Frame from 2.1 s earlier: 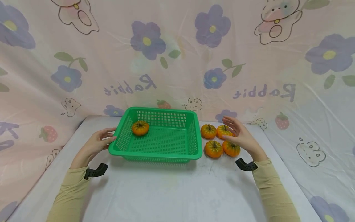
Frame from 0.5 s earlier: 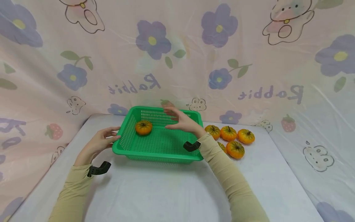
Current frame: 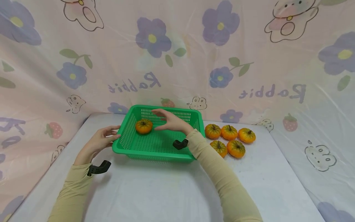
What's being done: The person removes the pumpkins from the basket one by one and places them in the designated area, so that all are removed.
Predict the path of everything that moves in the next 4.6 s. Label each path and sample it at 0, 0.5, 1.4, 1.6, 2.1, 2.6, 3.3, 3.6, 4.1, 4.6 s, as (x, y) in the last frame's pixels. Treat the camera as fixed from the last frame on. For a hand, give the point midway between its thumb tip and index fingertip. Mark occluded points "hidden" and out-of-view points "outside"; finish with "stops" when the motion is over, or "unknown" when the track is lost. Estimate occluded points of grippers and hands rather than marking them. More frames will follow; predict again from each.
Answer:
small orange pumpkin: (144, 126) (144, 126) (144, 126) (144, 126) (144, 127) (144, 129) (142, 132) (142, 135) (140, 138) (140, 138)
right hand: (154, 120) (147, 123) (148, 125) (148, 126) (148, 127) (148, 127) (146, 131) (144, 133) (144, 135) (142, 136)

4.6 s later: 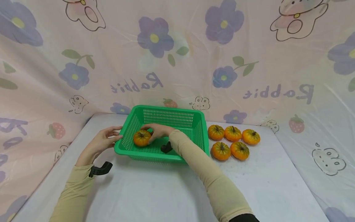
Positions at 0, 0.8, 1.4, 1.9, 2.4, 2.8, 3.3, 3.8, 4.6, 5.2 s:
small orange pumpkin: (142, 138) (143, 138) (145, 134) (158, 127) (173, 125) (188, 124) (205, 122) (223, 128) (238, 140) (253, 139)
right hand: (144, 137) (144, 137) (147, 133) (160, 126) (176, 125) (191, 123) (209, 122) (227, 128) (243, 140) (258, 140)

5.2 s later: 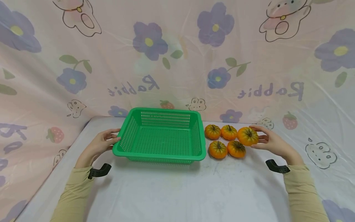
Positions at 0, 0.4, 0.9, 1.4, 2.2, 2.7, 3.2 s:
small orange pumpkin: (248, 136) (255, 142) (258, 150) (255, 151) (251, 149) stops
right hand: (253, 137) (260, 143) (264, 151) (260, 152) (256, 149) (260, 148) (263, 145)

